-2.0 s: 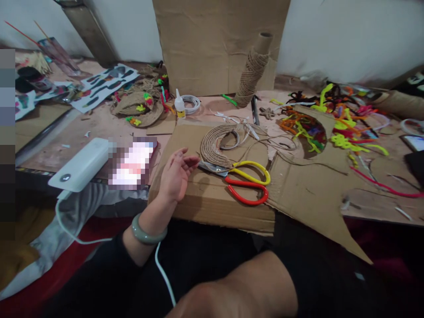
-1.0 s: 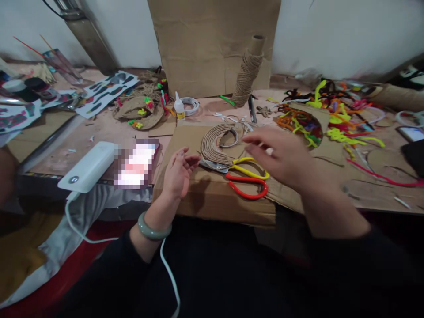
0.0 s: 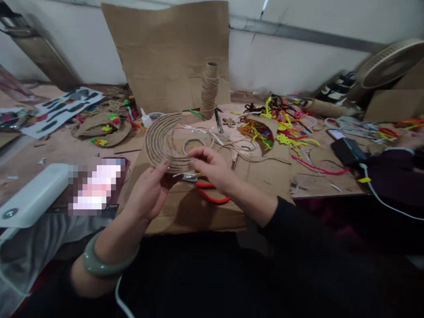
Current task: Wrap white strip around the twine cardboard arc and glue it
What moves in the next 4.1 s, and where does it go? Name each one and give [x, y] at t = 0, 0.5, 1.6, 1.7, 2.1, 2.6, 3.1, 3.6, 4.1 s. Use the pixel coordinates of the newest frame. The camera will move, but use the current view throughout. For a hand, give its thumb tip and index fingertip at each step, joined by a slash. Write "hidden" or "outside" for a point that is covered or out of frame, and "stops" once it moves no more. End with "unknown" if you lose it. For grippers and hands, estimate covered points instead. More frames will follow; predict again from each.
twine-covered cardboard arc: [155, 143] [166, 125] [172, 132] [173, 130] [181, 130] [181, 130] [182, 129] [185, 126] [184, 126]
short length of twine: hidden [245, 152] [208, 150] [207, 151] [203, 157] [200, 174] [198, 173] stops
left hand: [168, 158]/[175, 157] [175, 139]/[178, 139] [181, 141]/[181, 141] [183, 141]/[184, 139] [189, 145]/[190, 143] [189, 143]/[190, 143] [190, 143]/[190, 141] [191, 145]/[192, 145] [193, 147]/[193, 148]
right hand: [190, 159]/[190, 155] [244, 154]/[245, 157] [197, 131]/[202, 141] [195, 135]/[199, 143] [190, 138]/[195, 145] [186, 138]/[193, 145] [187, 135]/[192, 144] stops

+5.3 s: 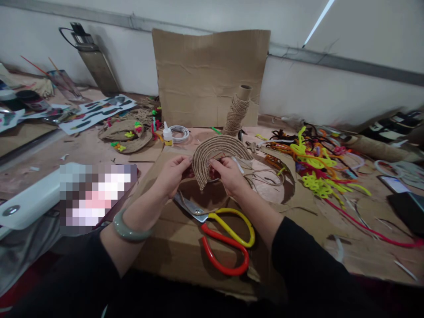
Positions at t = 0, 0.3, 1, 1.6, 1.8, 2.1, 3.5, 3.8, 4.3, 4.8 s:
twine-covered cardboard arc: [208, 148] [208, 148] [209, 148] [200, 157] [199, 161] [196, 164] [197, 146] [179, 131] [187, 139] [182, 135]
short length of twine: [191, 190] [187, 193] [186, 192] [186, 192] hidden hidden [227, 190] [226, 193] [223, 190] [220, 186]
left hand: [197, 158]/[193, 163] [195, 158]/[191, 161] [198, 160]/[191, 165] [193, 157]/[190, 163] [196, 157]/[195, 164] [195, 156]/[195, 163] [197, 159]/[194, 157] [171, 144]/[174, 148] [179, 148]/[183, 151] [187, 154]/[184, 149]
right hand: [207, 160]/[210, 167] [207, 159]/[210, 168] [207, 161]/[211, 169] [211, 156]/[211, 167] [207, 158]/[209, 170] [211, 154]/[208, 171] [225, 147]/[226, 145] [212, 157]/[214, 159] [190, 205]/[193, 209] [213, 168]/[207, 158]

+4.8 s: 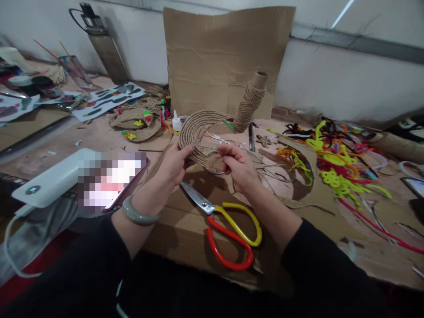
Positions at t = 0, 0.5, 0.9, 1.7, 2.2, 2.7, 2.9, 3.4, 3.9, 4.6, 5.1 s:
twine-covered cardboard arc: [193, 125] [197, 126] [193, 123] [181, 116] [185, 127] [192, 131] [192, 133] [198, 141] [201, 149] stops
curled white strip: [214, 163] [214, 163] [214, 163] [214, 163] [226, 139] [230, 139] [232, 139] [232, 141] [230, 142] [225, 144] [224, 148]
short length of twine: [231, 178] [227, 178] [227, 185] [201, 180] [225, 197] stops
left hand: [197, 145]/[194, 139] [201, 148]/[198, 141] [195, 145]/[191, 139] [187, 140]/[181, 136] [189, 142]/[185, 137] [194, 145]/[191, 140] [195, 145]/[192, 140] [202, 150]/[200, 144] [200, 152]/[197, 140] [214, 161]/[210, 159] [216, 162]/[210, 167]
right hand: [223, 159]/[218, 149] [213, 161]/[210, 159] [214, 163]/[213, 166] [204, 181]/[202, 180] [226, 151]/[224, 152] [237, 142]/[234, 147] [240, 139]/[237, 144] [237, 141]/[237, 143] [237, 140]/[238, 142] [228, 148]/[227, 147] [225, 149]/[226, 148]

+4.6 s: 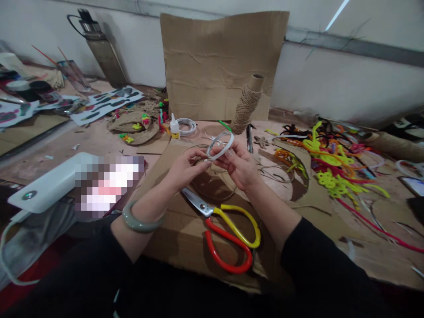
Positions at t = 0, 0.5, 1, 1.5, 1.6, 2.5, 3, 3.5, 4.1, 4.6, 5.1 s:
twine-covered cardboard arc: [199, 152] [199, 152] [199, 152] [199, 152] [199, 152] [195, 152] [194, 151] [205, 160] [178, 134] [185, 157] [189, 156]
curled white strip: [221, 147] [220, 151] [209, 169] [203, 169] [204, 167] [215, 171] [219, 176] [219, 185] [221, 185] [226, 183] [218, 174]
left hand: [212, 163]/[207, 162] [214, 164]/[208, 169] [212, 161]/[204, 164] [210, 158]/[206, 159] [208, 157]/[204, 156] [195, 160]/[194, 150] [191, 160]/[190, 143] [199, 158]/[196, 143] [188, 146]/[179, 136] [186, 142]/[187, 139] [191, 144]/[187, 140]
right hand: [225, 151]/[224, 149] [222, 152]/[223, 150] [226, 149]/[225, 153] [213, 160]/[208, 162] [215, 157]/[212, 159] [219, 155]/[218, 150] [223, 161]/[221, 157] [210, 161]/[210, 162] [211, 155]/[214, 152] [216, 155]/[220, 159] [221, 154]/[219, 151]

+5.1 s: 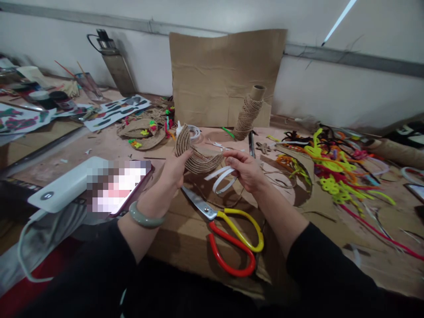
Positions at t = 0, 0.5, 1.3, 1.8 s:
twine-covered cardboard arc: [194, 161] [195, 162] [200, 160] [202, 159]
left hand: [196, 150]/[192, 146] [197, 151]/[195, 148] [205, 155]/[202, 150] [210, 160]/[208, 155]
right hand: [225, 159]/[223, 156] [214, 179]/[212, 181] [218, 161]/[220, 161] [216, 164]/[216, 166]

